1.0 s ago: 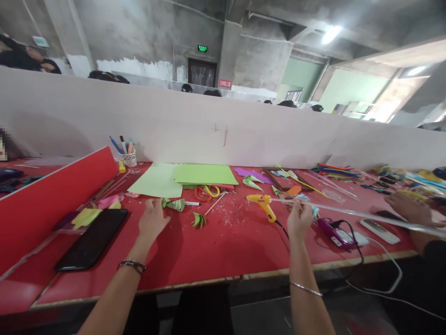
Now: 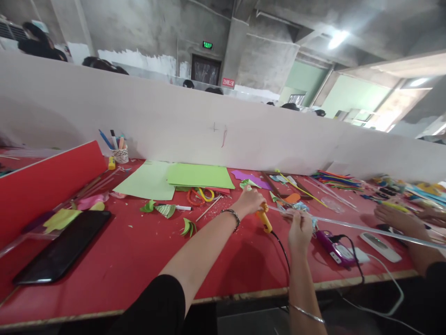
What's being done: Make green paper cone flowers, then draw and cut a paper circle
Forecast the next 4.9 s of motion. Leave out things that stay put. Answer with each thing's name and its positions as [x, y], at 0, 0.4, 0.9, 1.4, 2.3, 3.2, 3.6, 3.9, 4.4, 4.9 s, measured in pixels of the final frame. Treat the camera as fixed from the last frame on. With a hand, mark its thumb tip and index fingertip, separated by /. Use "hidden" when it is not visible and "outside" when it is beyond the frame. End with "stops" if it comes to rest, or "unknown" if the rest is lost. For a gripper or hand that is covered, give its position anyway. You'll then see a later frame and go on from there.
yellow hot glue gun: [263, 214] [264, 215] [255, 221] [253, 221] [251, 215] [242, 207] [242, 202] [240, 190] [229, 190] [230, 190]
long clear glue stick: [355, 226] [349, 225] [349, 210] [347, 219] [325, 239] [330, 215] [309, 213] [302, 192] [279, 187] [273, 190]
left hand: [263, 209]/[261, 206] [265, 209]/[264, 207] [258, 216]/[258, 213] [254, 219]/[252, 215] [244, 210]/[251, 202] [229, 220]/[228, 236] [211, 231]/[209, 246] [167, 220]/[170, 214] [99, 236]/[107, 219] [53, 266]/[44, 242]
right hand: [297, 211]/[293, 212] [294, 209]/[291, 210] [283, 205]/[280, 204] [275, 213]/[272, 212] [257, 219]/[258, 217] [242, 224]/[243, 219] [241, 221]/[242, 218] [237, 204]/[239, 201] [220, 198]/[224, 197] [219, 200]/[223, 197]

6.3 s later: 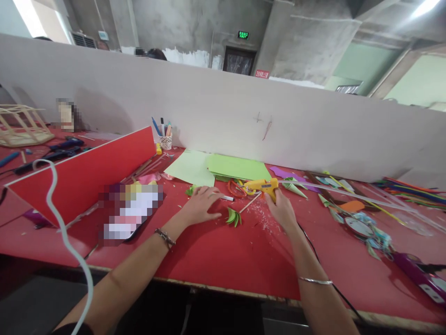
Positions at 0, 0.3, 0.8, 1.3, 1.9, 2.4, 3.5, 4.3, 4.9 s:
yellow hot glue gun: [265, 186] [268, 186] [274, 184] [276, 183] [274, 182] [270, 182] [280, 181] [256, 186] [252, 187]
long clear glue stick: [352, 195] [351, 198] [350, 198] [356, 199] [351, 200] [348, 203] [353, 214] [329, 194] [322, 193]
green paper cone: [233, 217] [237, 217] [223, 198] [223, 202] [223, 194] [212, 211] [223, 203] [219, 192] [224, 197]
left hand: [222, 215]/[224, 197] [237, 216]/[236, 216] [223, 199]/[225, 205] [228, 204]/[227, 206] [219, 192]/[217, 196] [211, 186]/[213, 191] [222, 201]/[225, 206] [218, 199]/[218, 202] [222, 204]/[227, 204]
right hand: [267, 194]/[268, 192] [269, 193]/[271, 192] [273, 192]/[276, 190] [275, 191]/[278, 188] [274, 190]/[276, 189] [270, 190]/[271, 189] [279, 188]/[279, 187] [249, 197]/[262, 188] [251, 198]/[258, 189]

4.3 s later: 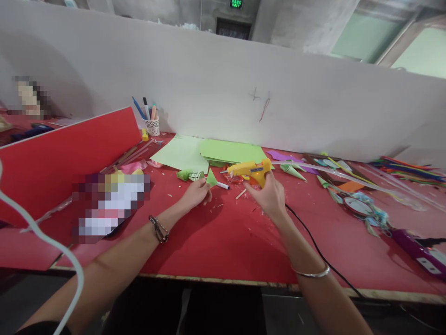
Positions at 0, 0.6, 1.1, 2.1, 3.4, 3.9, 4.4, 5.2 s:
yellow hot glue gun: [252, 170] [247, 172] [247, 172] [246, 173] [244, 175] [244, 176] [249, 174] [293, 172]
long clear glue stick: [334, 173] [323, 172] [319, 175] [314, 172] [309, 170] [308, 169] [313, 169] [382, 202]
green paper cone: [211, 179] [217, 184] [218, 184] [217, 182] [212, 177] [211, 176] stops
left hand: [211, 186]/[211, 190] [215, 192]/[221, 191] [216, 193]/[223, 190] [216, 191]/[221, 190] [213, 186]/[218, 182] [212, 184]/[215, 183] [210, 183]/[212, 184] [210, 183]/[214, 181]
right hand: [245, 183]/[259, 172] [247, 184]/[255, 174] [248, 184]/[254, 175] [250, 186]/[254, 176] [249, 187]/[252, 180] [249, 188]/[252, 181] [251, 186]/[256, 179] [290, 180]/[298, 178]

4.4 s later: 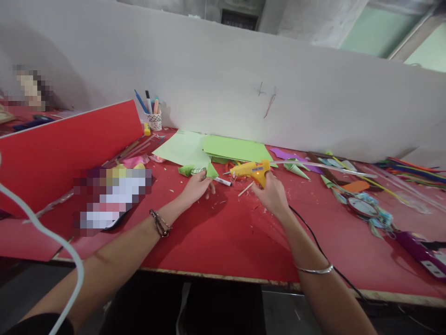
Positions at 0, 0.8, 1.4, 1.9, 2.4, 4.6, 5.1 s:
yellow hot glue gun: [254, 170] [301, 171] [305, 179] [302, 181] stops
long clear glue stick: hidden [408, 208] [408, 223] [394, 220] stops
green paper cone: [211, 171] [211, 172] [211, 172] [209, 170] [197, 159] [198, 161] [201, 170]
small green paper cone: [185, 170] [185, 170] [185, 170] [185, 170] [185, 170] [211, 154] [212, 173]
left hand: [213, 179]/[214, 180] [212, 179]/[216, 177] [212, 180]/[216, 177] [211, 178]/[213, 174] [201, 165]/[202, 161] [199, 171]/[200, 167] [205, 175]/[205, 175]
right hand: [254, 183]/[259, 176] [294, 179]/[302, 176] [295, 187]/[310, 187] [297, 197]/[308, 196] [272, 185]/[272, 185] [212, 155]/[214, 160] [217, 182]/[213, 180]

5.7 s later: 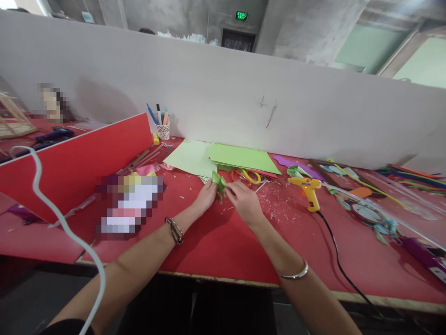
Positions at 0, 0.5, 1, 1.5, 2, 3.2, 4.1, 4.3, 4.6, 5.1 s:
green paper cone: [217, 179] [222, 180] [225, 180] [227, 181] stops

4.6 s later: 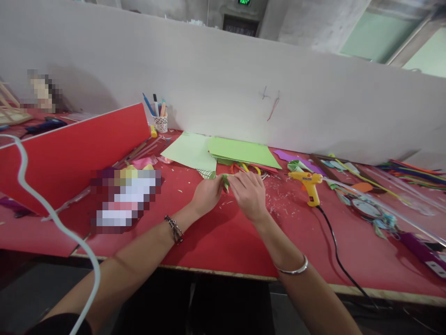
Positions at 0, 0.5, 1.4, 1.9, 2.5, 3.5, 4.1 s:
left hand: [222, 184]/[225, 186] [222, 181]/[228, 177] [223, 184]/[232, 179] [227, 183]/[229, 193] [227, 185]/[227, 193] [223, 176]/[227, 184] [225, 178]/[227, 186]

